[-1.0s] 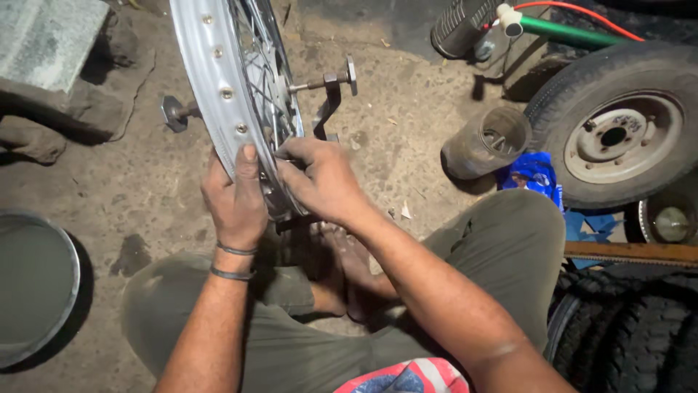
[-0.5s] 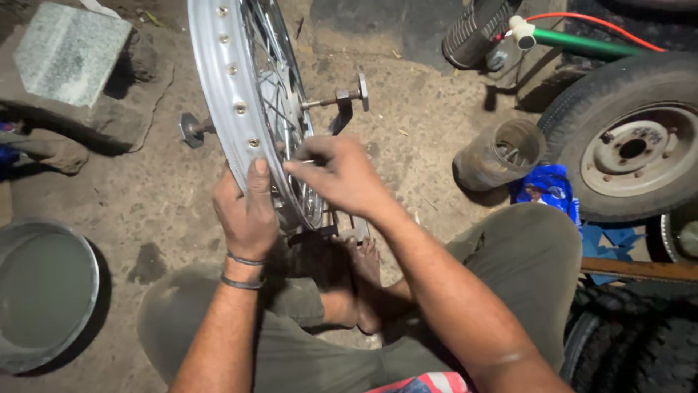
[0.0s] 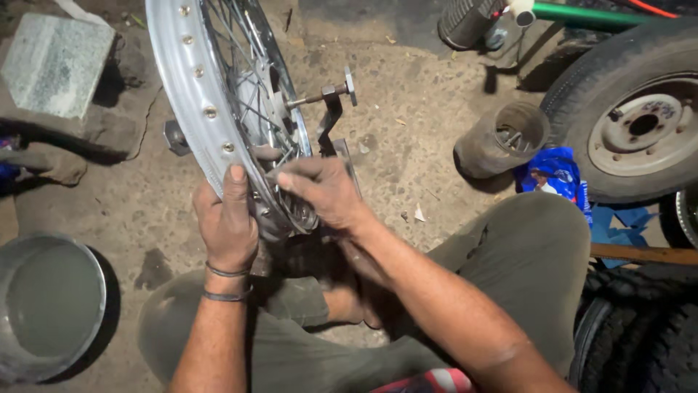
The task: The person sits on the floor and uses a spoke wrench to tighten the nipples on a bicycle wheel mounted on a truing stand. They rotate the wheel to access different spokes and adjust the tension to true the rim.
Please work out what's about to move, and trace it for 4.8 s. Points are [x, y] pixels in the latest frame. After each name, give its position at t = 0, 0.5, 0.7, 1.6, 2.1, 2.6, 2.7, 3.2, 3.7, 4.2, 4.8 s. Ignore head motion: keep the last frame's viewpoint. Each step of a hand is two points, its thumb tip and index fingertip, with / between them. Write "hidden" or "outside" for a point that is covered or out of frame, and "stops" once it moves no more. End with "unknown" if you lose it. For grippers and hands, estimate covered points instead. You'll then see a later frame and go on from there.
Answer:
silver spoked wheel: [234, 107] [241, 93] [231, 122] [206, 134] [211, 155] [183, 161] [189, 164] [236, 210] [255, 195] [193, 217] [193, 217]
small metal spoke wrench: [277, 172] [277, 70] [279, 114] [243, 88] [297, 184] [296, 191] [298, 210] [368, 169] [366, 163] [364, 175] [364, 178]
left hand: [237, 168]/[262, 158] [258, 177]/[268, 176] [250, 187]/[241, 169] [244, 186]/[254, 161] [245, 182]/[256, 160] [246, 189]/[247, 160] [244, 185]/[245, 158] [224, 145]/[206, 120] [264, 250]/[264, 222] [232, 204]/[226, 187] [244, 196]/[246, 186]
right hand: [282, 175]/[273, 177] [266, 73]/[274, 82] [273, 125]/[283, 94] [249, 107]/[264, 112] [308, 183]/[322, 197] [307, 178]/[322, 193] [304, 201]/[319, 216] [373, 183]/[371, 176] [367, 161]/[375, 161] [361, 182]/[373, 181] [359, 184]/[368, 179]

